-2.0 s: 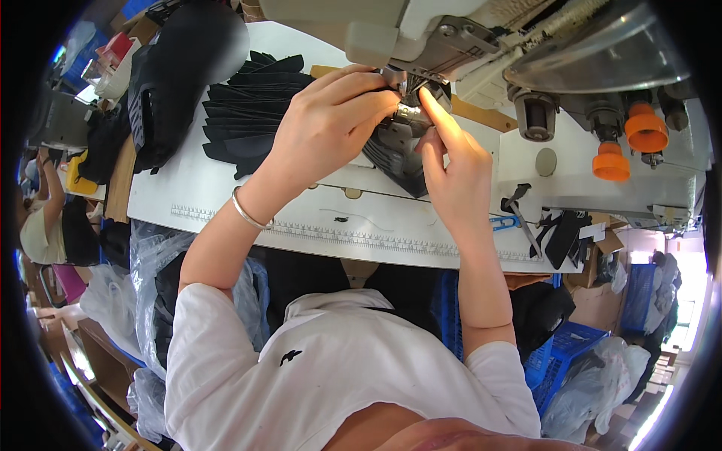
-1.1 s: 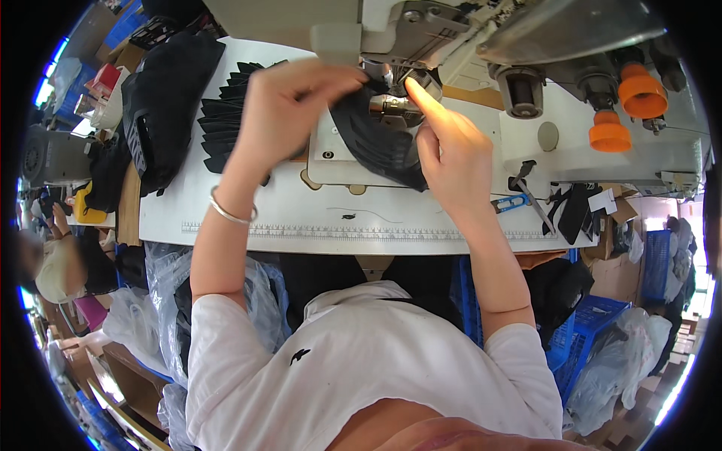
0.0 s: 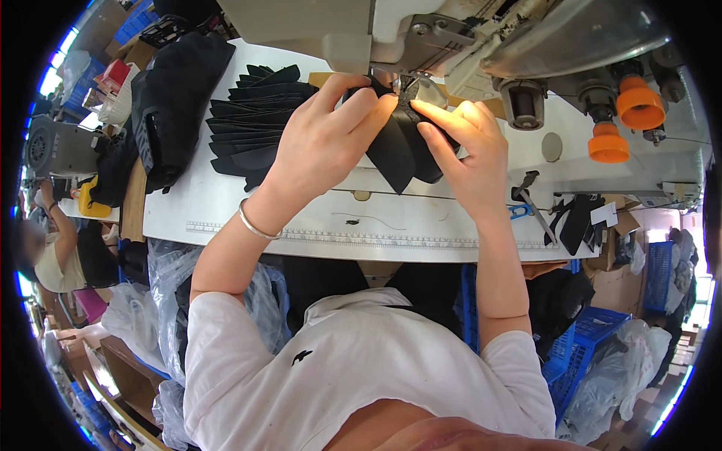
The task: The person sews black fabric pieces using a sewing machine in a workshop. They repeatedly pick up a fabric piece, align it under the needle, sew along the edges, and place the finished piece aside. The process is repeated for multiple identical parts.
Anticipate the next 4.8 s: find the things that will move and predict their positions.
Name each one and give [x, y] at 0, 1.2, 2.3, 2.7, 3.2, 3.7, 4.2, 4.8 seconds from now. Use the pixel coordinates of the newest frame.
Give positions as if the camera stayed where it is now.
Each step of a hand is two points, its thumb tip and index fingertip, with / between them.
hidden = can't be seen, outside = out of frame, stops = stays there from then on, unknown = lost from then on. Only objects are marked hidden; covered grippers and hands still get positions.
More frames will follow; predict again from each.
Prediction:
black stitched shoe upper: [404, 141] [407, 141] [412, 129] [425, 122] [423, 119] [419, 113] stops
left hand: [366, 123]/[387, 96] [360, 129]/[388, 100] [390, 152]/[403, 122] [426, 153]/[417, 124] [424, 150]/[418, 124] [432, 144]/[419, 118] stops
right hand: [422, 128]/[419, 103] [428, 124]/[421, 104] [434, 141]/[435, 115] [445, 125]/[433, 101] [446, 123]/[437, 103] [435, 107]/[436, 91] [440, 103]/[432, 89] [451, 113]/[450, 97]

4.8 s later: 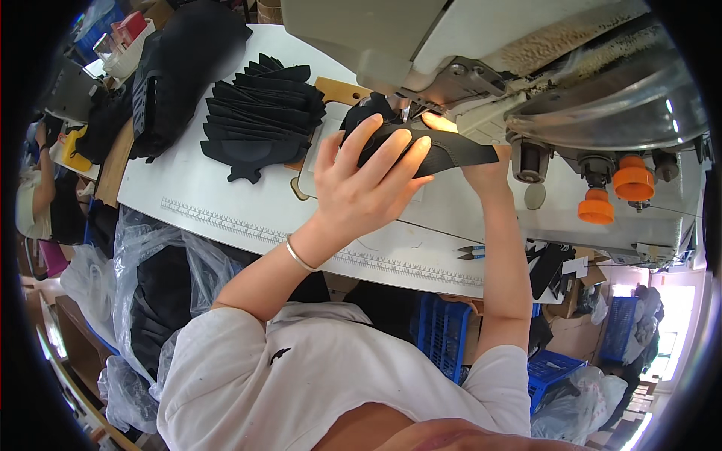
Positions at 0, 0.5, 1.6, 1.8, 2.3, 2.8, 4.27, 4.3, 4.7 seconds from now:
black stitched shoe upper: [417, 138] [414, 138] [410, 142] [405, 141] [410, 154] [398, 160] [396, 165] stops
left hand: [420, 173]/[419, 144] [413, 169]/[416, 142] [395, 155]/[406, 136] [391, 158]/[400, 138] [384, 159]/[402, 133] [379, 150]/[395, 126] [370, 147]/[384, 133] [370, 146]/[384, 132] [372, 142]/[389, 128]
right hand: [445, 146]/[447, 130] [454, 148]/[455, 141] [446, 171]/[444, 147] [438, 173]/[430, 140] [420, 188]/[424, 148] [417, 183]/[416, 152] [400, 192]/[399, 176] [401, 191]/[399, 176] [408, 180]/[405, 168]

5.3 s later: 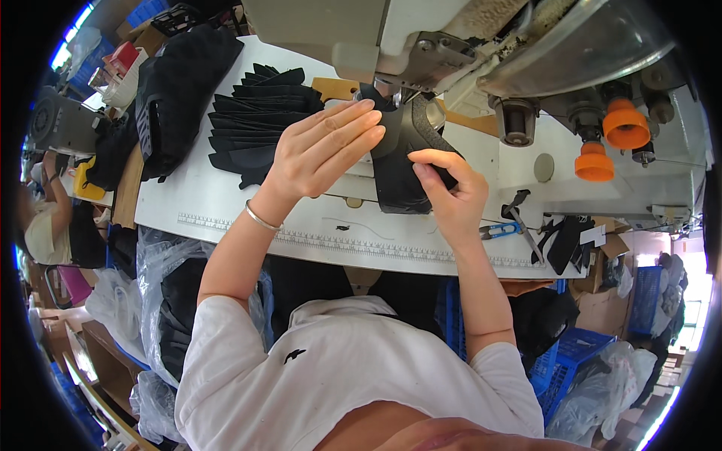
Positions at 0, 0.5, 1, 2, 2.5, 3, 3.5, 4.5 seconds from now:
black stitched shoe upper: [404, 152] [405, 156] [404, 156] [406, 158] [411, 139] [417, 122] [421, 127] [407, 113]
left hand: [363, 134]/[375, 124] [363, 126]/[378, 112] [363, 124]/[378, 115] [359, 121]/[373, 108] [358, 119]/[372, 103] [365, 120]/[379, 107] [365, 120]/[385, 111] [342, 80]/[357, 80]
right hand: [416, 167]/[409, 157] [418, 158]/[411, 150] [412, 162]/[406, 152] [418, 144]/[411, 135] [396, 175]/[405, 133] [430, 158]/[417, 127] [443, 144]/[424, 113] [449, 120]/[424, 92]

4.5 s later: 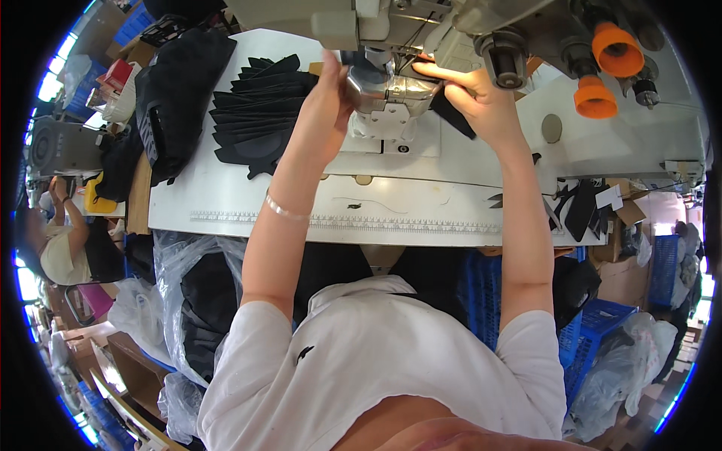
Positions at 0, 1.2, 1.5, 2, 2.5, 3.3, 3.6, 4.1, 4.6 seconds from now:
black stitched shoe upper: [406, 85] [332, 278] [312, 260] [221, 196] [103, 134] [172, 96] hidden hidden hidden
left hand: [337, 59]/[353, 58] [311, 283]/[316, 238] [325, 272]/[317, 234] [274, 217]/[246, 179] [115, 179]/[102, 151] [194, 147]/[157, 130] [186, 150]/[150, 138] [312, 175]/[304, 138] [307, 154]/[300, 117]
right hand: [449, 87]/[420, 62] [361, 237]/[350, 208] unknown

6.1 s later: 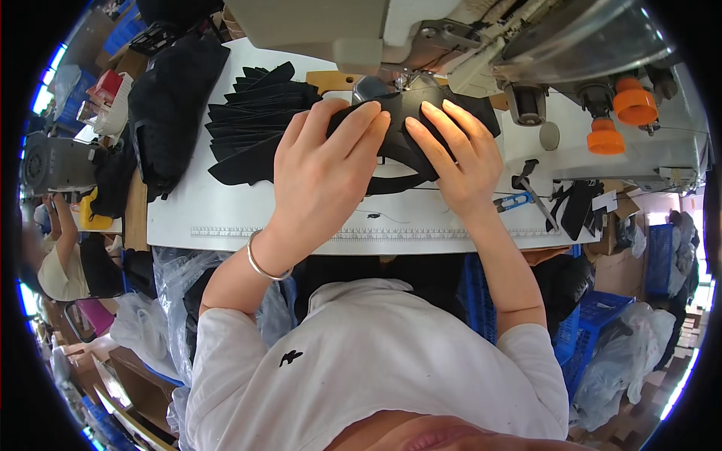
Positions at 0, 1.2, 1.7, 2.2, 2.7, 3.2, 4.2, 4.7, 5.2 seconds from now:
black shoe upper with cutout: [415, 130] [418, 129] [420, 124] [420, 122] [405, 119] [411, 120] [416, 114] [416, 115] [427, 119]
black winged fabric panel with tab: [288, 149] [279, 130] [293, 133] [317, 129] [314, 131] [325, 124] [333, 134] [346, 137] [381, 146]
left hand: [360, 141]/[380, 117] [366, 132]/[378, 114] [367, 124]/[386, 103] [376, 143]/[396, 120] [264, 372]/[272, 388] [373, 116]/[379, 100] [378, 111]/[380, 102] [382, 108]/[384, 101] [397, 120]/[394, 108]
right hand: [425, 145]/[412, 121] [425, 142]/[411, 115] [426, 138]/[412, 109] [427, 140]/[414, 112] [423, 152]/[410, 120] [417, 153]/[409, 126] [424, 144]/[412, 116] [432, 132]/[418, 109] [458, 118]/[429, 94]

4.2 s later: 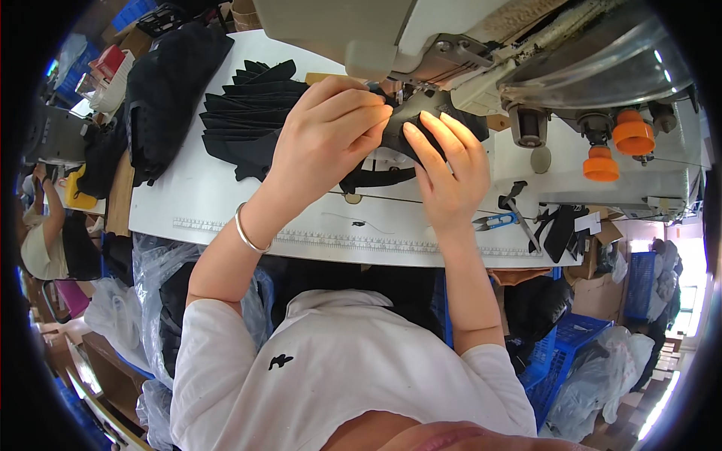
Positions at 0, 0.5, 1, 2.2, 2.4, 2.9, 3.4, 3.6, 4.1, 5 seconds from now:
black shoe upper with cutout: [412, 126] [412, 127] [422, 132] [426, 134] [427, 135] [426, 134] [428, 125] [426, 121] stops
black winged fabric panel with tab: [327, 138] [339, 142] [374, 155] [358, 182] [361, 183] [357, 189] [363, 186] [363, 183] [368, 170] [383, 137]
left hand: [375, 119]/[378, 110] [379, 116]/[383, 110] [392, 130]/[391, 117] [367, 157]/[386, 148] [369, 158]/[388, 149] [369, 160]/[384, 148] [376, 155]/[388, 146] [378, 150]/[390, 140] [373, 137]/[393, 123] [388, 156]/[407, 128]
right hand: [417, 157]/[408, 128] [425, 145]/[415, 121] [453, 134]/[427, 107] [407, 193]/[417, 146] [408, 192]/[419, 145] [399, 194]/[418, 146] [406, 188]/[427, 140] [410, 182]/[429, 137] [417, 163]/[433, 120] [416, 151]/[436, 117]

